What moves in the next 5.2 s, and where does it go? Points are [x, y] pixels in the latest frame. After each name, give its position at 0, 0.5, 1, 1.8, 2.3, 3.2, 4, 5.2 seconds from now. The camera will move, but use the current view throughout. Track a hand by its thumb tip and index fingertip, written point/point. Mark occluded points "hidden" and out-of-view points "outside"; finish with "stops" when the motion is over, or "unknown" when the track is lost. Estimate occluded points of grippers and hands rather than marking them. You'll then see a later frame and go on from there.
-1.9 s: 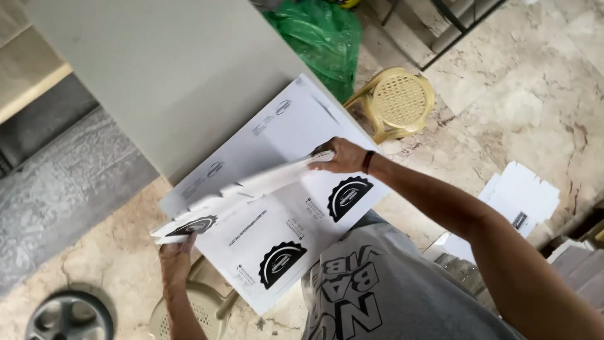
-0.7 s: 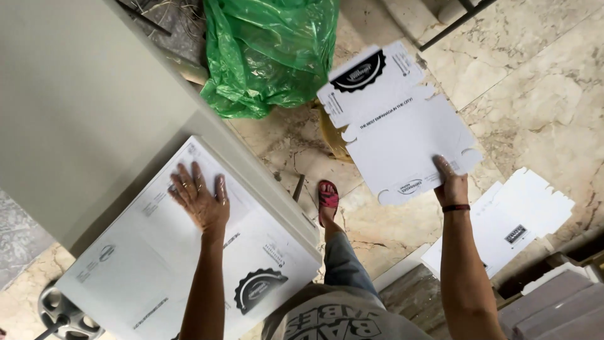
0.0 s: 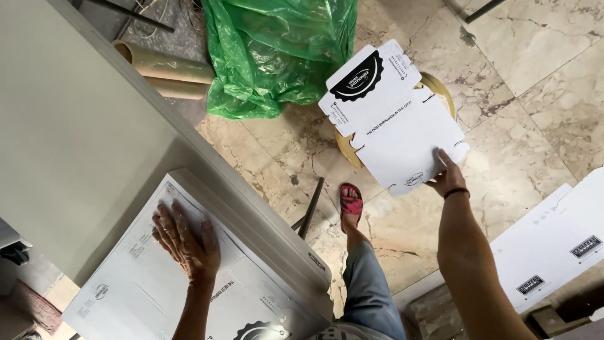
stack of white die-cut box blanks: [394, 118] [403, 127] [385, 155] stops
stack of large white printed cardboard sheets: [189, 288] [189, 288] [183, 299] [205, 283] [209, 281] [194, 290] [202, 287] [222, 267]
left hand: [204, 221]/[173, 204] [209, 222]/[175, 206] [194, 270]/[186, 258] outside outside outside outside outside
right hand: [439, 150]/[437, 154] [450, 156]/[455, 166] [302, 316]/[310, 287] [311, 301]/[324, 288] [303, 313]/[321, 291] outside outside [309, 308]/[326, 286]

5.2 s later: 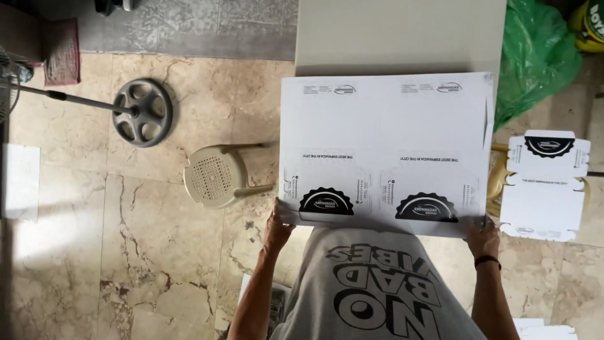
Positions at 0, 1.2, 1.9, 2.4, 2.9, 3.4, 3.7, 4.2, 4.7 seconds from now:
stack of large white printed cardboard sheets: [385, 153] [379, 153] [378, 151] [377, 149] [376, 152] [382, 151] [396, 148] [400, 154] [404, 148]
left hand: [294, 222]/[276, 196] [287, 191]/[285, 188] [295, 212]/[280, 192] [296, 212]/[290, 202] [297, 213]/[289, 204] [457, 215]/[454, 169] [446, 213]/[474, 181] [471, 199]/[481, 154] [481, 174]/[474, 130]
right hand: [468, 217]/[480, 216] [471, 229]/[472, 233] [477, 232]/[489, 228] [479, 232]/[485, 227] [477, 231]/[490, 231] [470, 228]/[470, 241] [481, 225]/[474, 235] [490, 192]/[482, 215] [499, 167]/[489, 184]

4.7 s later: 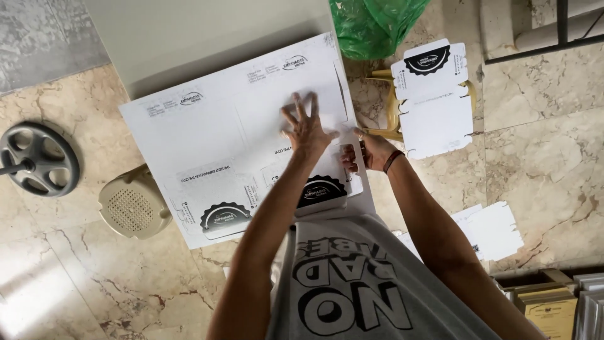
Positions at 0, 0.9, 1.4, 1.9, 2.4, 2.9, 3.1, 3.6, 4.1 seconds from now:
stack of large white printed cardboard sheets: [250, 142] [246, 130] [253, 142] [245, 151] [247, 153] [252, 155] [244, 166] stops
left hand: [337, 136]/[313, 94] [336, 133]/[318, 88] [291, 144]/[306, 122] [275, 194]/[276, 150] [280, 190]/[281, 144] [242, 186]/[241, 155] [230, 224]/[229, 196] [227, 231]/[234, 192] [226, 228]/[237, 190]
right hand: [341, 129]/[341, 147] [361, 123]/[343, 152] [376, 167]/[368, 178] [292, 214]/[293, 210] [251, 223]/[265, 222] [249, 225]/[244, 236] [239, 234]/[252, 257] [219, 235]/[227, 248] [214, 234]/[227, 247]

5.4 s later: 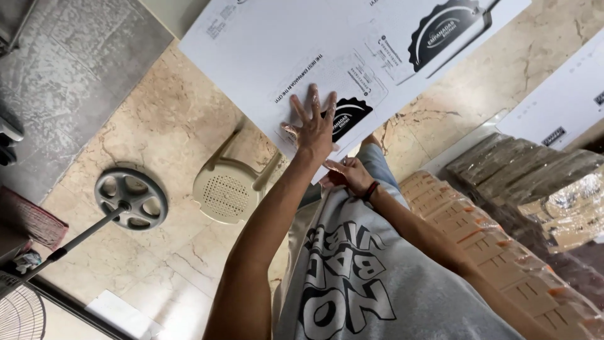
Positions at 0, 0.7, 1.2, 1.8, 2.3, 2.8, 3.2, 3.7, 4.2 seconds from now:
stack of large white printed cardboard sheets: [344, 38] [345, 35] [347, 24] [352, 15] [348, 27] [344, 30] stops
left hand: [334, 148]/[335, 94] [378, 123]/[349, 70] [359, 100]/[343, 57] [368, 83]/[350, 26] [333, 137]/[310, 91] [337, 124]/[313, 98] [424, 122]/[420, 109] [419, 121]/[412, 118] [428, 128]/[418, 118]
right hand: [324, 162]/[330, 175] [365, 115]/[382, 140] [395, 94]/[384, 104] [383, 94]/[384, 92] [400, 88]/[372, 104] [424, 83]/[378, 105] [428, 93]/[389, 110] [425, 94]/[388, 114] [410, 110]/[385, 128]

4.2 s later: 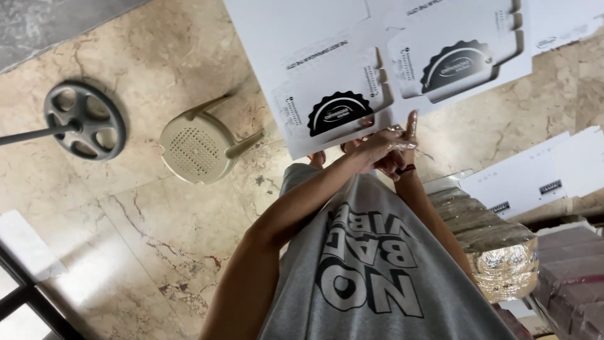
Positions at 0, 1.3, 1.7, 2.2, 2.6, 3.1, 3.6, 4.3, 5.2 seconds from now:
stack of large white printed cardboard sheets: [377, 33] [373, 31] [360, 21] [381, 9] [387, 4] [377, 10] [370, 7] [360, 8] [375, 8]
left hand: [416, 144]/[408, 135] [306, 118]/[324, 76] [267, 133]/[276, 141] [293, 134]/[289, 134] [267, 109]/[290, 120] [274, 92]/[294, 103] [270, 85]/[293, 96] [248, 72]/[272, 87] [227, 47]/[253, 52]
right hand: [403, 127]/[376, 135] [319, 133]/[330, 146] [320, 135]/[331, 147] [302, 124]/[325, 124] [306, 123]/[316, 127] [264, 83]/[293, 94] [262, 80]/[291, 93] [260, 71]/[285, 91] [372, 59]/[401, 84]

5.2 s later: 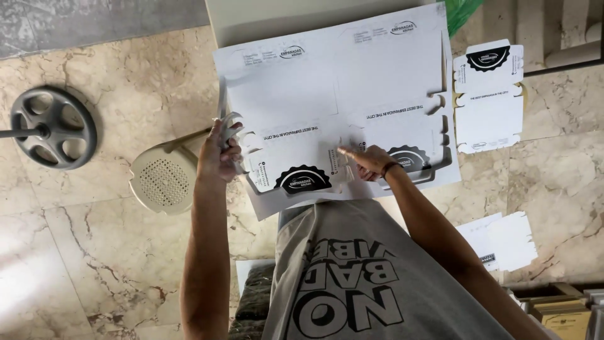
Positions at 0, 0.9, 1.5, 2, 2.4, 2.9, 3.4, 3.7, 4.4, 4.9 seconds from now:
left hand: [214, 119]/[237, 124] [316, 130]/[300, 90] [328, 125]/[299, 91] [333, 124]/[299, 91] [332, 121]/[299, 90] [327, 126]/[312, 135] [355, 143]/[345, 150] [351, 123]/[364, 139] [348, 120]/[369, 136] [349, 122]/[362, 141]
right hand: [333, 151]/[357, 170] [339, 156]/[357, 162] [330, 126]/[339, 142] [352, 127]/[355, 146] [353, 122]/[350, 149] [347, 138]/[343, 153] [365, 123]/[373, 141] [355, 122]/[371, 137] [352, 122]/[368, 132] [349, 117]/[371, 133]

